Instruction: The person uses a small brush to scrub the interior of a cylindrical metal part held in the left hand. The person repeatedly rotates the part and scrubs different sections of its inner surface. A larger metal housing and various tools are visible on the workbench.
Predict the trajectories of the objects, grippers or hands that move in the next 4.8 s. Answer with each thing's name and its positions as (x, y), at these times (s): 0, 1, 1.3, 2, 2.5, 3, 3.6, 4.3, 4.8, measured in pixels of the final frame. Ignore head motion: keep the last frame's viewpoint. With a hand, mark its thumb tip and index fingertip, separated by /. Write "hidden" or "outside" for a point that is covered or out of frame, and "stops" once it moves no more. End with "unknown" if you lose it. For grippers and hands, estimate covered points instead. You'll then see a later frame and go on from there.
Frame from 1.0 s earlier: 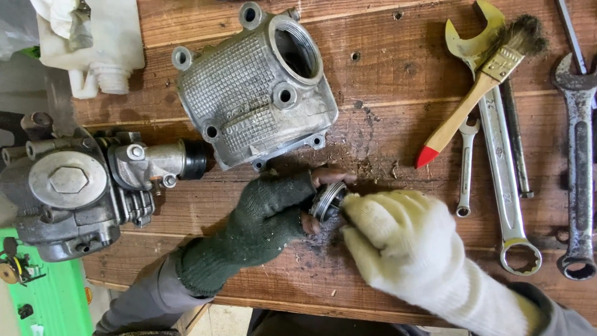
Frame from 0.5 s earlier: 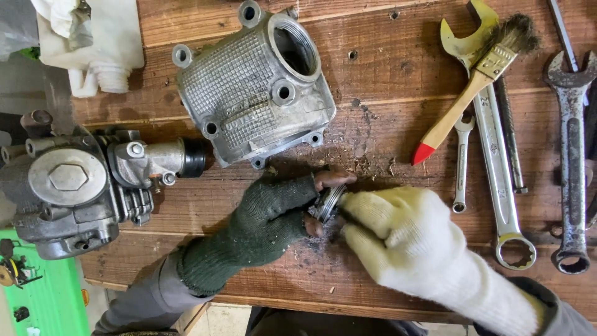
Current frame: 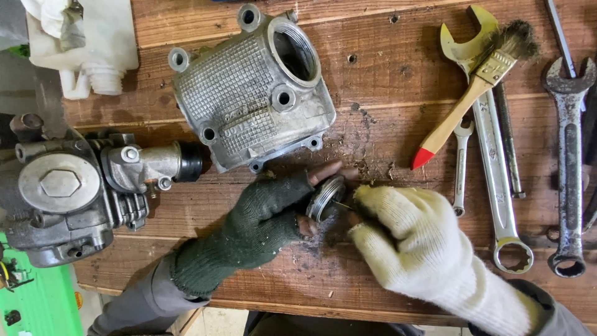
left hand: (320, 226)/(340, 165) (329, 226)/(332, 165) (327, 226)/(332, 167) (324, 219)/(334, 169) (331, 223)/(336, 169) (335, 226)/(336, 171) (336, 227)/(337, 173) (329, 218)/(335, 175) (334, 225)/(336, 178)
right hand: (351, 220)/(355, 202) (350, 219)/(350, 197) (350, 220)/(352, 198) (363, 210)/(359, 202) (358, 208)/(354, 209) (358, 213)/(358, 206) (350, 211)/(352, 207) (355, 212)/(359, 221) (353, 226)/(351, 215)

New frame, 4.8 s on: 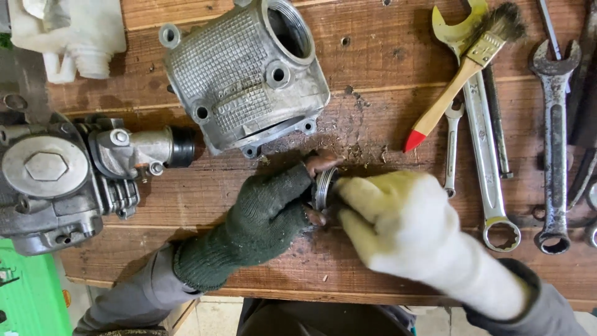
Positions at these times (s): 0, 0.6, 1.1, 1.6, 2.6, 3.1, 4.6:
round threaded metal cap: (325, 189) (320, 179) (320, 183) (321, 187) (327, 188) (326, 186) (319, 176)
small thin-tipped brush tool: (338, 198) (360, 166) (361, 177) (354, 187) (351, 194) (349, 183) (351, 183)
left hand: (327, 205)/(330, 158) (302, 206)/(323, 148) (296, 185)/(327, 151) (296, 179)/(338, 163) (311, 185)/(338, 158) (314, 188)/(338, 160) (314, 202)/(326, 149)
right hand: (346, 205)/(344, 195) (371, 186)/(374, 159) (375, 197)/(383, 171) (359, 197)/(372, 200) (352, 209)/(364, 205) (357, 199)/(356, 199) (357, 188)/(359, 193)

